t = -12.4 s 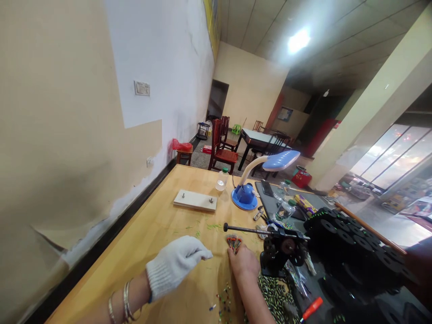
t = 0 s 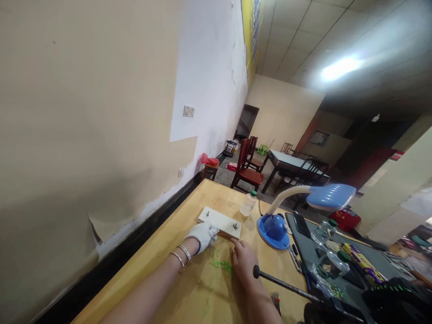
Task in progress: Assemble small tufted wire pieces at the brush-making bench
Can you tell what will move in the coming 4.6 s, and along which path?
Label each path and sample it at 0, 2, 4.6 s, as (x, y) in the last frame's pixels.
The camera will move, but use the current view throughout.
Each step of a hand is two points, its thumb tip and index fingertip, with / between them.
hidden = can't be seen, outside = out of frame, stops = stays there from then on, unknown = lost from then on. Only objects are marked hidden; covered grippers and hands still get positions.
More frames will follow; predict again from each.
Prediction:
left hand: (217, 228)/(215, 235) (219, 219)/(213, 228) (222, 218)/(212, 227)
right hand: (237, 250)/(231, 240) (242, 256)/(239, 261) (227, 232)/(220, 239)

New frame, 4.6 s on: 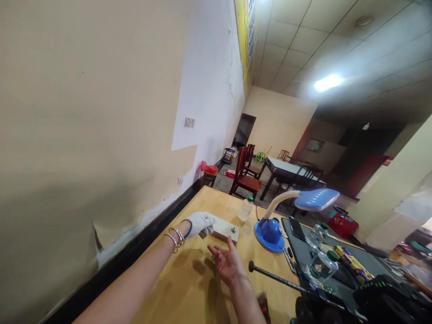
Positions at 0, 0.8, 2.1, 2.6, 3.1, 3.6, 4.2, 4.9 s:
pile of small green bits: (219, 264) (219, 264) (222, 282) hidden hidden hidden outside outside
right hand: (226, 235)/(219, 242) (220, 211)/(222, 210) (226, 217)/(228, 221) (228, 215)/(230, 219) (228, 217)/(230, 219) (232, 220)/(235, 223) (232, 224)/(234, 226) (231, 227)/(232, 231)

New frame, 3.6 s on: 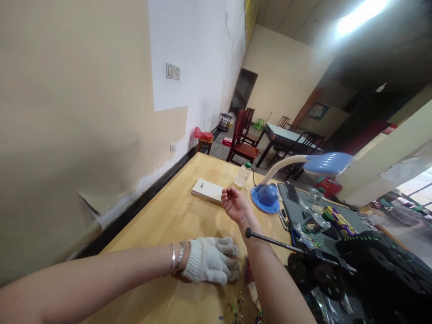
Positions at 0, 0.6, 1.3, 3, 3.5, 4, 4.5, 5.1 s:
pile of small green bits: hidden (173, 320) (173, 320) hidden outside outside stops
left hand: (228, 283)/(238, 287) (196, 286)/(212, 254) (232, 304)/(243, 265) outside outside outside outside outside

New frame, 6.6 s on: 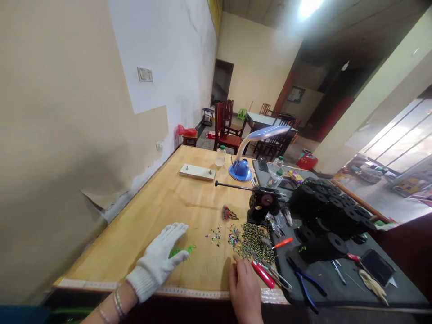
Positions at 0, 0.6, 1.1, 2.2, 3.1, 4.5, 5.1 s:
right hand: (234, 266)/(231, 259) (235, 261)/(233, 256) (220, 261)/(217, 258) (220, 261)/(214, 260) (227, 246)/(220, 236) (226, 244)/(220, 235) (224, 250)/(217, 241)

